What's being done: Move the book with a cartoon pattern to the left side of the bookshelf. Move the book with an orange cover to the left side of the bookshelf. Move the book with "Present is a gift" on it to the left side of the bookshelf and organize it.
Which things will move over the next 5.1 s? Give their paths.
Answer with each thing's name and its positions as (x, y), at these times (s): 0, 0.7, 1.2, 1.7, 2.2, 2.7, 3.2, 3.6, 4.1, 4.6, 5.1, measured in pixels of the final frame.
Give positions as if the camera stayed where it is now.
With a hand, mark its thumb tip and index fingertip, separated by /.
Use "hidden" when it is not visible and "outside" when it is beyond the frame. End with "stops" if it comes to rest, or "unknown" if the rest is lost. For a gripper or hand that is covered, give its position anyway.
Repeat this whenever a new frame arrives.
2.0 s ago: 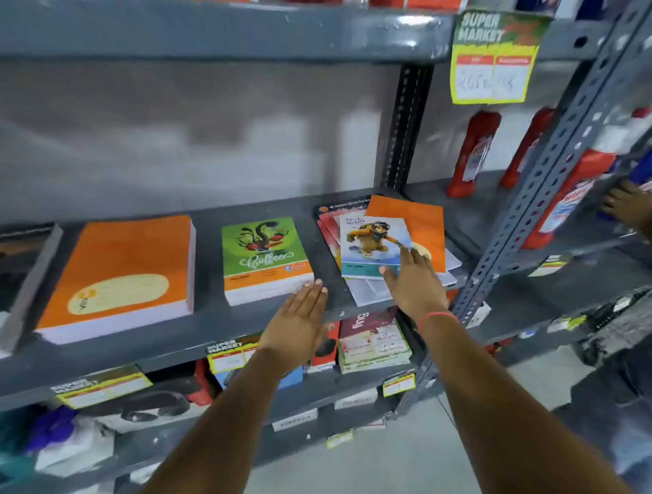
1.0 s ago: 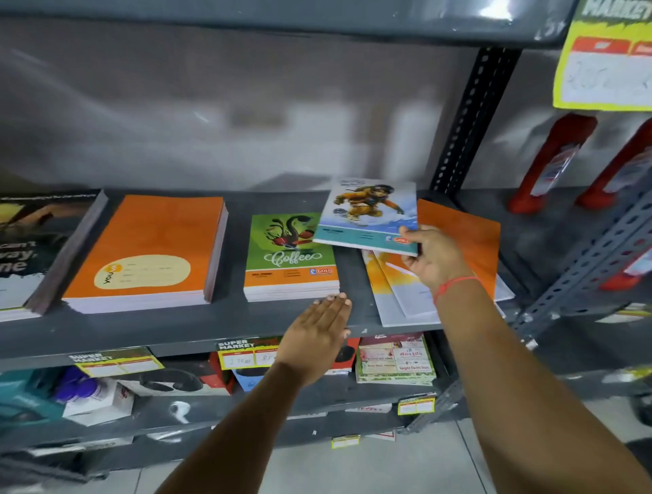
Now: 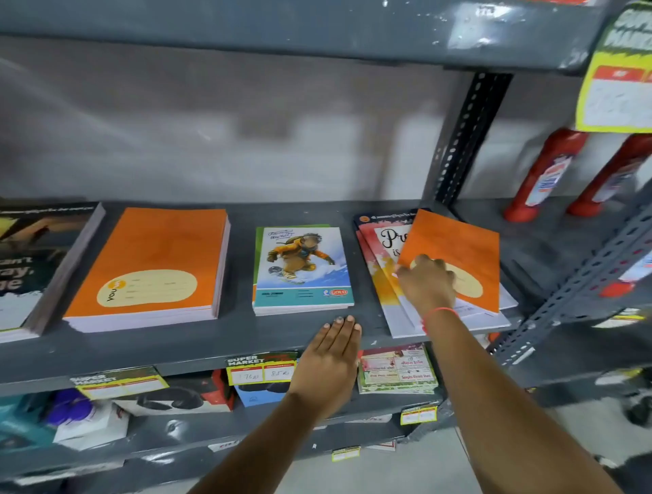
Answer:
orange notebook: (453, 257) (452, 257) (386, 214) (148, 253) (152, 262) stops
"Present is a gift" notebook: (390, 250) (390, 250) (390, 250) (390, 250) (390, 250) (427, 262) (423, 258) (383, 231) (60, 233) (17, 273) (12, 273)
left hand: (360, 382)/(356, 342) (402, 269)/(398, 270) (341, 242)/(342, 246) (71, 302)/(66, 304) (145, 282)/(139, 255) (420, 306)/(416, 312) (409, 296)/(412, 294) (352, 277)/(365, 266) outside outside outside
right hand: (403, 264)/(419, 262) (474, 298)/(489, 298) (416, 256)/(425, 254) (189, 293)/(192, 299) (254, 258)/(270, 240) (490, 298)/(489, 294) (491, 291)/(489, 291) (445, 265)/(458, 267) (80, 274)/(69, 278) outside/(35, 321) (37, 258)/(84, 264)

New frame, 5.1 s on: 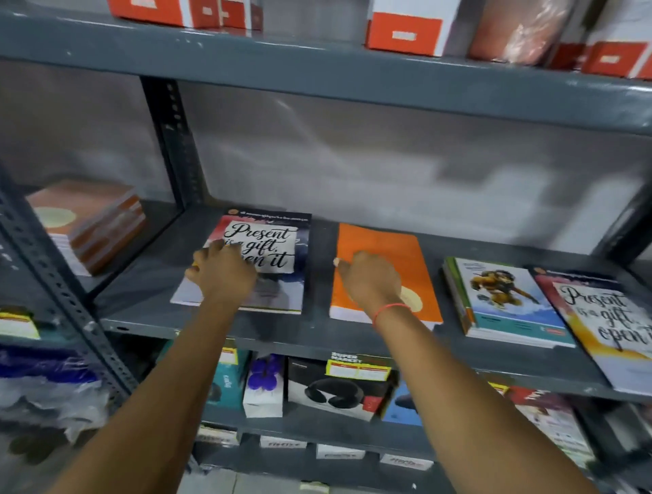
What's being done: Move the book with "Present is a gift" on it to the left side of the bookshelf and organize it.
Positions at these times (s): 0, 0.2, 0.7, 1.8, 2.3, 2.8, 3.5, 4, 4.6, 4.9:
"Present is a gift" notebook: (606, 321) (606, 321) (649, 334) (609, 266) (292, 233) (249, 262) (245, 260) (246, 257) (247, 255) (248, 252)
left hand: (243, 264)/(237, 250) (346, 247)/(337, 229) (641, 355)/(643, 369) (553, 283)/(557, 276) (231, 266)/(247, 244) (188, 284)/(177, 261) (180, 311)/(180, 277) (179, 306)/(178, 275) (182, 303)/(180, 278) (183, 301)/(179, 279)
right hand: (339, 254)/(353, 264) (425, 248)/(428, 266) outside outside (342, 277)/(349, 265) (287, 300)/(303, 284) (278, 319)/(296, 286) (283, 313)/(299, 284) (285, 307)/(301, 282) (285, 305)/(301, 283)

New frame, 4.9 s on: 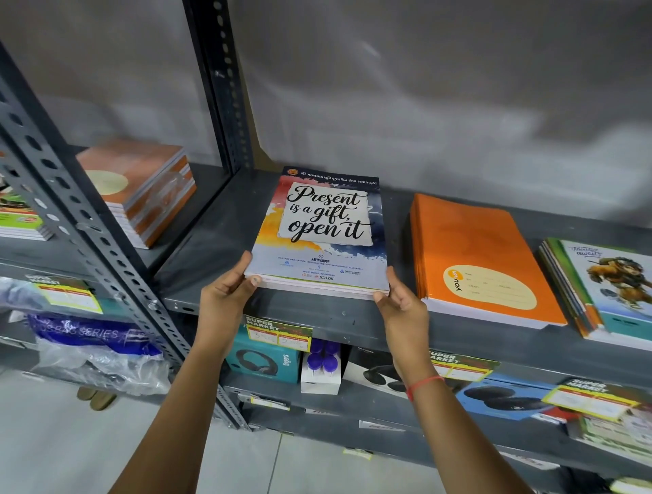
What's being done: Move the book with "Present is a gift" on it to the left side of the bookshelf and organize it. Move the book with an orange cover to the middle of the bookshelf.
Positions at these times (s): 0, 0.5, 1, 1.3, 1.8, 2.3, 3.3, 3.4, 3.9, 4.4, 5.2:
left hand: (256, 282)/(248, 256) (256, 275)/(245, 256) (250, 278)/(243, 254) (250, 277)/(242, 254) (244, 284)/(234, 262) (447, 297)/(420, 267) (436, 294)/(423, 274) (436, 294)/(423, 274) (431, 297)/(424, 274) stops
right hand: (372, 292)/(386, 266) (374, 288)/(386, 266) (375, 288)/(386, 268) (377, 292)/(387, 270) (386, 310)/(397, 280) (589, 310)/(577, 282) (539, 313)/(543, 288) (540, 312)/(545, 288) (541, 317)/(545, 291) (537, 319)/(546, 293) (540, 319)/(546, 296)

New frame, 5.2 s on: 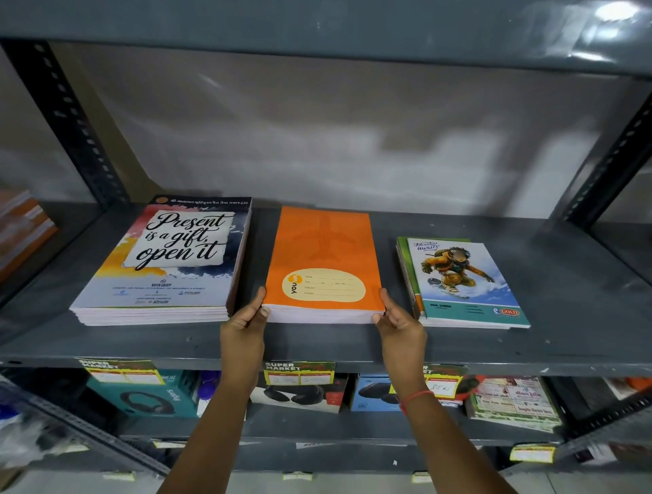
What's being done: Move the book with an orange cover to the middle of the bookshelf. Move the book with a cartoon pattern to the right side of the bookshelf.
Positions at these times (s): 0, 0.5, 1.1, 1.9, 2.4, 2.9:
cartoon snowboarding monkey notebook: (461, 280) (461, 280) (449, 279) (443, 278) stops
left hand: (267, 308)/(263, 286) (298, 315)/(276, 287) (439, 313)/(420, 289) (438, 318)/(425, 288) (432, 320)/(419, 291) (425, 316)/(412, 292)
right hand: (373, 315)/(381, 293) (391, 323)/(401, 291) (501, 315)/(506, 288) (503, 320)/(500, 289) (503, 318)/(499, 291) (502, 317)/(496, 293)

